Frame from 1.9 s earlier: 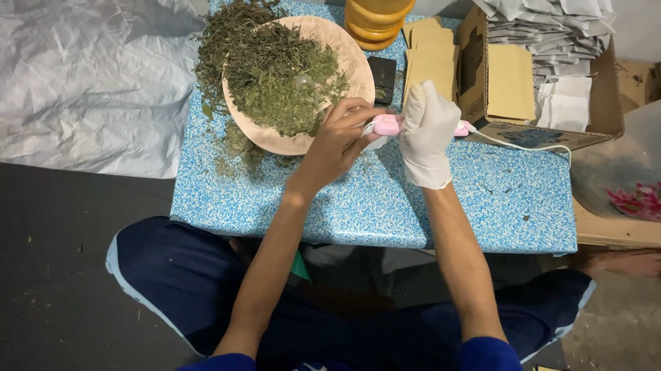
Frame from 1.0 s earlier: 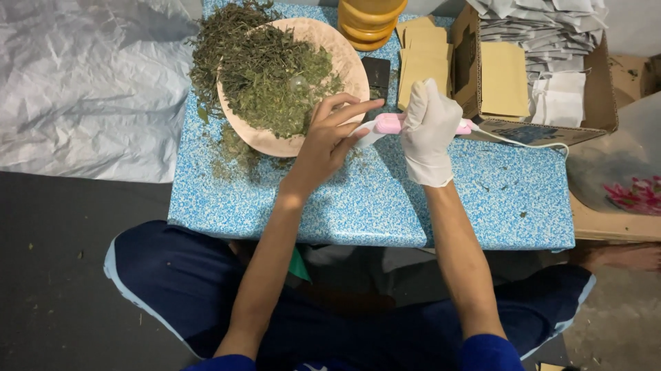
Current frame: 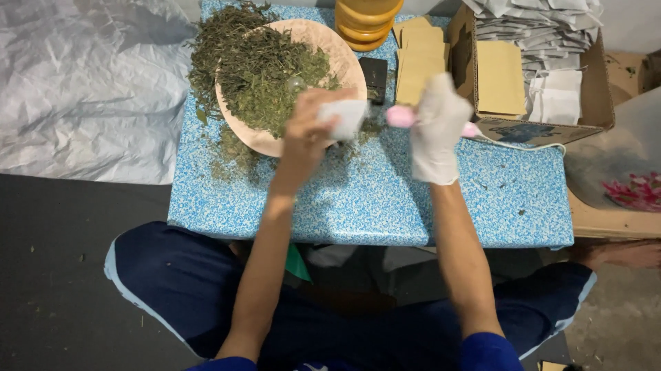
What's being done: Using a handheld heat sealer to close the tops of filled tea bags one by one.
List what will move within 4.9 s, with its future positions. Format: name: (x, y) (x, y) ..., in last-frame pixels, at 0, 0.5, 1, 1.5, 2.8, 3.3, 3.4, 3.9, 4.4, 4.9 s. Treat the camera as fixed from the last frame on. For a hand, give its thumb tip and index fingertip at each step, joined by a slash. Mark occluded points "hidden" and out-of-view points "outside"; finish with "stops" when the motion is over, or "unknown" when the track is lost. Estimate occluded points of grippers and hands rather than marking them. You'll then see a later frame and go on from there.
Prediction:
pink handheld heat sealer: (404, 117) (404, 124) (397, 126) (398, 126) (398, 127) (398, 127) (398, 128) stops
white filled tea bag: (344, 117) (352, 122) (357, 125) (358, 125) (364, 125) stops
right hand: (425, 79)/(417, 105) (433, 90)/(413, 113) (426, 89)/(409, 113) (427, 88)/(408, 114) (429, 90)/(405, 114) (427, 90)/(402, 115) (429, 90)/(404, 115) (427, 90)/(401, 115) stops

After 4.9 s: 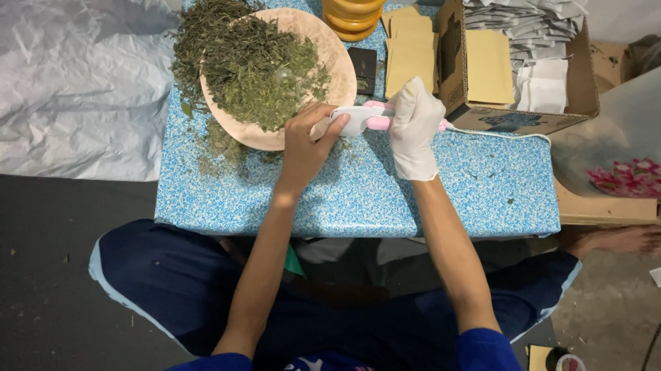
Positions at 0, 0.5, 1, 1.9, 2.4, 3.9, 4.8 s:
left hand: (344, 113)/(347, 119) (345, 114)/(347, 118) (344, 115)/(346, 119) (345, 115)/(348, 120) (346, 114)/(347, 119) (356, 122)/(360, 124) (355, 116)/(354, 117)
right hand: (413, 84)/(388, 110) (413, 83)/(388, 109) (412, 84)/(388, 109) (413, 86)/(388, 111) (414, 86)/(389, 111) (393, 85)/(387, 106) (394, 85)/(389, 104)

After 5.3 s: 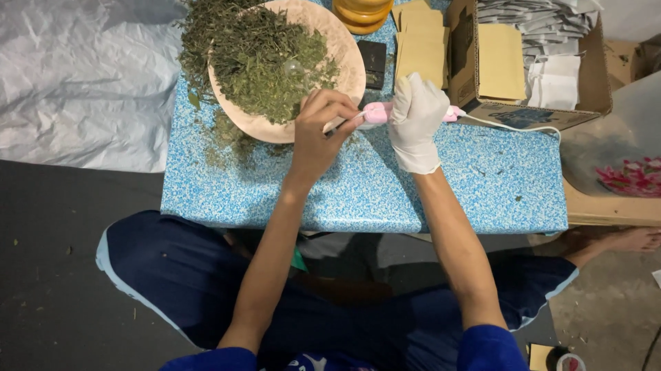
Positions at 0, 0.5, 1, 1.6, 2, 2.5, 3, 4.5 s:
pink handheld heat sealer: (382, 113) (382, 115) (390, 114) (395, 116) (419, 107) (388, 119) (380, 120) (415, 107)
white filled tea bag: (362, 123) (363, 127) (366, 126) (362, 123) (327, 104) (352, 108) (349, 110) (367, 110)
left hand: (367, 116)/(361, 118) (369, 119)/(361, 124) (366, 117)/(356, 123) (357, 116)/(350, 120) (315, 98)/(307, 110) (349, 107)/(341, 109) (347, 112)/(340, 118) (351, 103)/(353, 96)
right hand: (399, 80)/(400, 96) (404, 82)/(405, 101) (410, 83)/(409, 100) (421, 80)/(416, 103) (443, 80)/(436, 100) (412, 92)/(402, 107) (398, 95)/(396, 105) (466, 71)/(425, 103)

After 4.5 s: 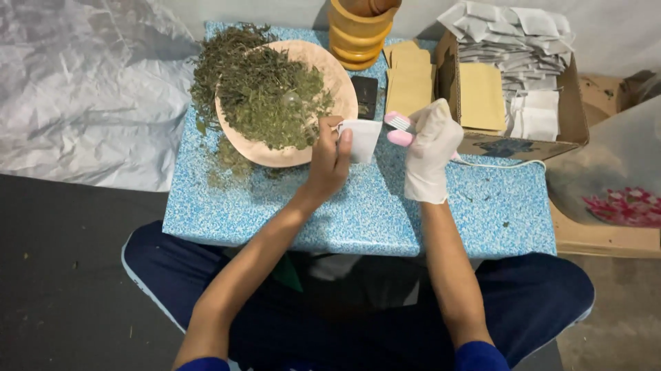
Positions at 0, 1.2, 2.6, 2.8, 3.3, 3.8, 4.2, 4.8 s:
pink handheld heat sealer: (404, 136) (377, 141) (374, 145) (373, 146) (382, 143) stops
white filled tea bag: (360, 139) (367, 157) (360, 152) (359, 151) (368, 152) (372, 157) stops
left hand: (345, 133)/(347, 127) (365, 144)/(369, 149) (375, 153)/(373, 147) (377, 154)/(374, 147) (376, 150)/(369, 156) (375, 147)/(363, 160) stops
right hand: (447, 105)/(413, 133) (391, 116)/(397, 134) (383, 119)/(386, 130) (388, 116)/(386, 131) (400, 114)/(392, 126) (405, 114)/(396, 126) stops

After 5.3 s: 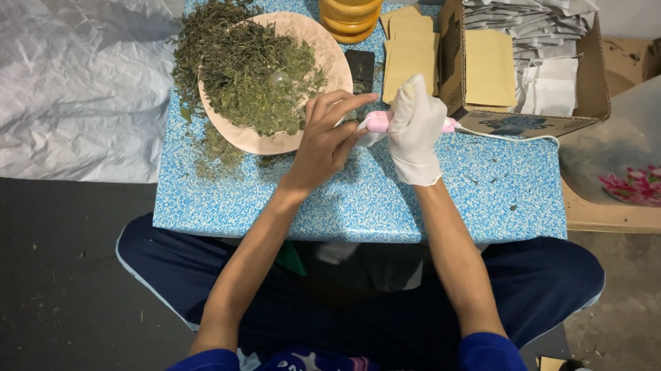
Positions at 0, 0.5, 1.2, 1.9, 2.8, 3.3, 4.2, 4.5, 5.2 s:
pink handheld heat sealer: (382, 122) (383, 122) (384, 121) (386, 123) (410, 120) (386, 135) (407, 154) stops
white filled tea bag: (368, 137) (366, 135) (363, 131) (356, 125) (319, 100) (339, 116) (376, 163) stops
left hand: (369, 127)/(356, 139) (370, 126)/(357, 137) (366, 124)/(357, 135) (357, 117)/(344, 133) (309, 96)/(316, 102) (334, 106)/(336, 109) (381, 124)/(387, 105) (393, 105)/(400, 85) (387, 99)/(399, 93)
right hand: (407, 85)/(392, 107) (409, 86)/(396, 105) (411, 87)/(397, 105) (410, 86)/(398, 106) (423, 91)/(430, 110) (381, 106)/(399, 119) (442, 95)/(426, 95) (427, 98)/(437, 71) (419, 94)/(422, 73)

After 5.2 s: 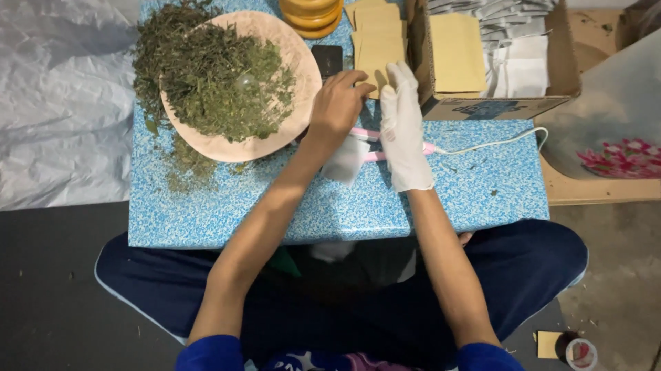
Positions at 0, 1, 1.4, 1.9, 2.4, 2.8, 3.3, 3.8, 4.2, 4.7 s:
yellow paper envelope: (378, 62) (368, 63) (345, 66) (349, 69) (336, 74) (345, 77) (358, 73) (382, 75) (373, 73) (348, 74)
left hand: (359, 95)/(372, 88) (344, 72)/(344, 55) (317, 66)/(314, 55) (320, 72)/(309, 54) (380, 113)/(366, 92) (373, 113)/(368, 90) (371, 110)/(366, 84) (361, 103)/(367, 82) (364, 107)/(367, 89) (367, 111)/(367, 89)
right hand: (388, 89)/(391, 67) (406, 92)/(436, 55) (388, 94)/(385, 77) (386, 94)/(381, 96) (386, 96)/(383, 101) (374, 101)/(373, 109) (376, 99)/(376, 105) (372, 98)/(377, 104) (366, 98)/(374, 90) (370, 100)/(370, 102)

